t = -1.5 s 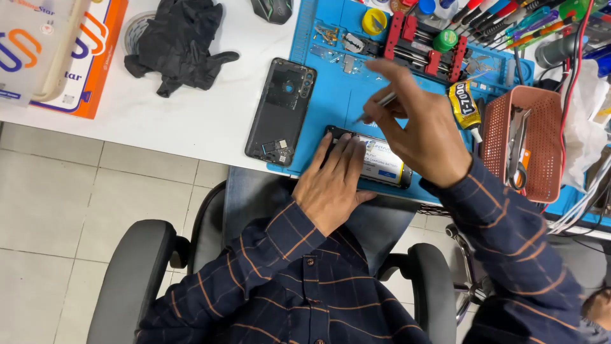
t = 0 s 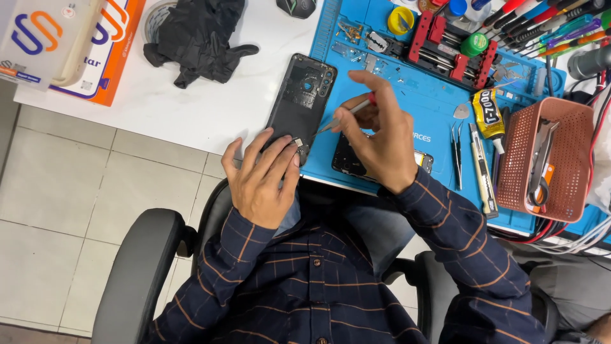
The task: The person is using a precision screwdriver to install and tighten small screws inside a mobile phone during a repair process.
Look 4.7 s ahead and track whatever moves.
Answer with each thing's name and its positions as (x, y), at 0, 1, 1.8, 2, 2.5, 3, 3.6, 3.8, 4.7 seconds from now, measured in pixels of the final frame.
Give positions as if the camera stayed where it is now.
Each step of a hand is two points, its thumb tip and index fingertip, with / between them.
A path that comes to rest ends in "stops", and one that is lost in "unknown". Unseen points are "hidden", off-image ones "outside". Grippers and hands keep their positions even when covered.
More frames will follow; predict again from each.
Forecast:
red-capped precision screwdriver: (349, 112) (334, 111) (346, 109) (355, 108) (405, 126) (420, 135) (417, 135) (414, 137) (406, 140)
left hand: (296, 155)/(296, 147) (299, 153)/(294, 135) (313, 132)/(305, 130) (314, 130)/(310, 133) (353, 138)/(340, 145) (364, 143)/(350, 149) (352, 141)/(352, 149) (362, 149)/(350, 151) (367, 152)/(341, 161)
right hand: (340, 113)/(350, 76) (336, 103)/(346, 73) (339, 102)/(357, 75) (340, 105)/(363, 74) (389, 129)/(418, 91) (399, 136)/(442, 100) (403, 132)/(449, 92) (401, 135)/(445, 94) (388, 144)/(423, 101)

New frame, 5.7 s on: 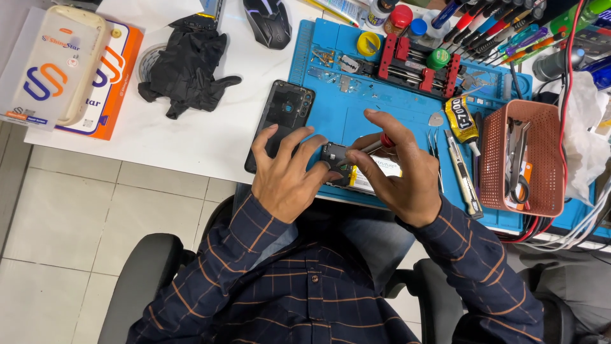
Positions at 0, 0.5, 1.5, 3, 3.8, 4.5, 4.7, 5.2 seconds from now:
red-capped precision screwdriver: (370, 149) (355, 159) (355, 141) hidden (352, 143) (297, 183) stops
left hand: (347, 170)/(318, 171) (344, 169)/(319, 172) (312, 170)/(288, 163) (272, 164)/(273, 168) (258, 166)/(283, 161) (289, 161)/(284, 163) (290, 163)/(285, 163) (292, 151)/(287, 152)
right hand: (352, 158)/(371, 117) (341, 166)/(348, 132) (344, 147)/(345, 112) (329, 144)/(329, 121) (340, 150)/(327, 114) (280, 182)/(300, 185) (291, 178)/(299, 182) (294, 176)/(297, 182)

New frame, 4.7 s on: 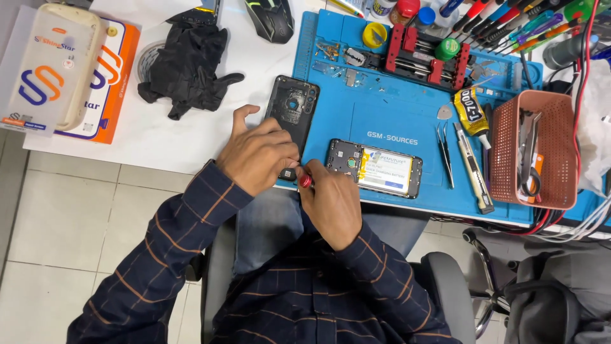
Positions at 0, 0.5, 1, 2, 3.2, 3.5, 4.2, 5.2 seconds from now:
red-capped precision screwdriver: (304, 179) (304, 180) (305, 179) (367, 139) (390, 145) (381, 150) (385, 153) hidden
left hand: (297, 161)/(293, 161) (300, 148)/(295, 150) (298, 156)/(294, 150) (281, 149)/(284, 143) (313, 178)/(319, 176) (292, 164)/(298, 159) (284, 163)/(290, 158) (276, 163)/(284, 162)
right hand: (300, 177)/(307, 180) (302, 174)/(306, 180) (302, 174)/(305, 180) (358, 139)/(339, 119) (404, 133)/(417, 109) (395, 136)/(406, 114) (396, 140)/(408, 118) (337, 163)/(344, 153)

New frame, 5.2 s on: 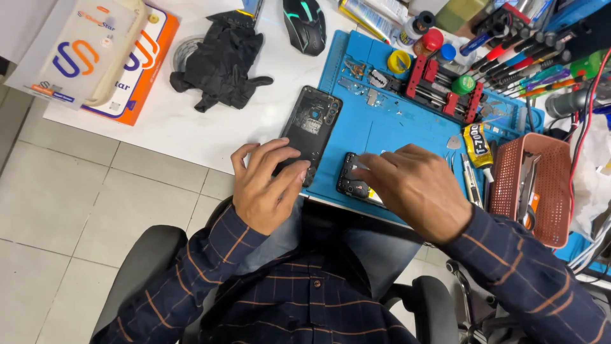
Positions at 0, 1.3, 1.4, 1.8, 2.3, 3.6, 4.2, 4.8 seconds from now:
red-capped precision screwdriver: hidden (357, 139) (350, 135) (366, 141) (390, 168) (390, 171) (391, 173) hidden
left hand: (299, 167)/(306, 167) (298, 164)/(305, 162) (297, 163)/(304, 160) (305, 168)/(311, 166) (320, 183)/(330, 181) (319, 179)/(315, 162) stops
right hand: (357, 174)/(366, 166) (346, 142)/(346, 105) (339, 136)/(339, 98) (358, 140)/(363, 104) (392, 163)/(405, 140) (392, 166)/(407, 147) (388, 169)/(402, 151) (369, 176)/(351, 136)

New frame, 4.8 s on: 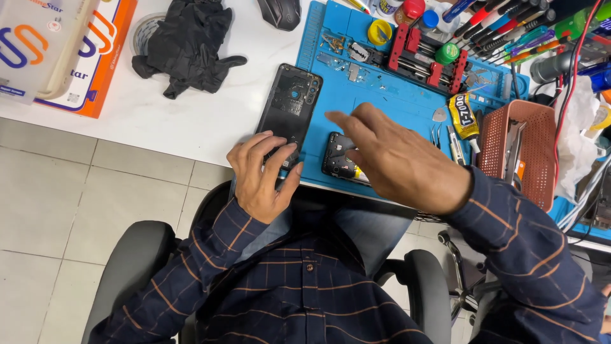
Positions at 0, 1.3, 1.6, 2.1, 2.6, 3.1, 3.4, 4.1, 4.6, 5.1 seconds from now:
red-capped precision screwdriver: hidden (352, 140) (324, 123) (332, 123) (411, 136) (405, 142) (406, 142) (407, 143) (408, 143) hidden
left hand: (298, 162)/(295, 148) (271, 135)/(277, 131) (279, 137)/(281, 134) (278, 137)/(281, 133) (281, 139)/(285, 134) (363, 158)/(363, 140) (361, 162)/(363, 142) (360, 160)/(362, 143) (344, 158)/(348, 141) (283, 135)/(284, 135)
right hand: (351, 156)/(329, 116) (341, 148)/(326, 117) (317, 124)/(312, 89) (324, 124)/(323, 88) (417, 128)/(433, 105) (411, 132)/(424, 115) (409, 132)/(422, 116) (411, 133)/(424, 118) (404, 138)/(420, 118) (383, 145)/(367, 107)

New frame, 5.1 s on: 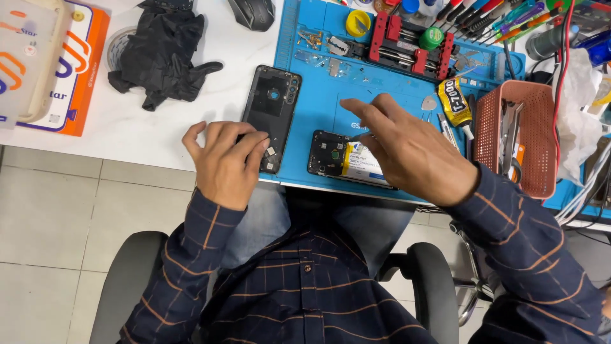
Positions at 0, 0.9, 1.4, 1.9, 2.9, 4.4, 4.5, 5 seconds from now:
red-capped precision screwdriver: hidden hidden (366, 124) (379, 144) (365, 156) hidden hidden hidden
left hand: (264, 138)/(266, 138) (264, 132)/(265, 137) (250, 156)/(274, 144) (321, 154)/(328, 145) (325, 162)/(328, 157) (270, 137)/(282, 128) (254, 151)/(279, 136) (183, 118)/(186, 113)
right hand: (364, 141)/(345, 104) (349, 137)/(342, 96) (346, 131)/(340, 96) (369, 147)/(369, 107) (354, 164)/(342, 130) (354, 165)/(337, 138) (340, 164)/(346, 144) (344, 161)/(345, 146)

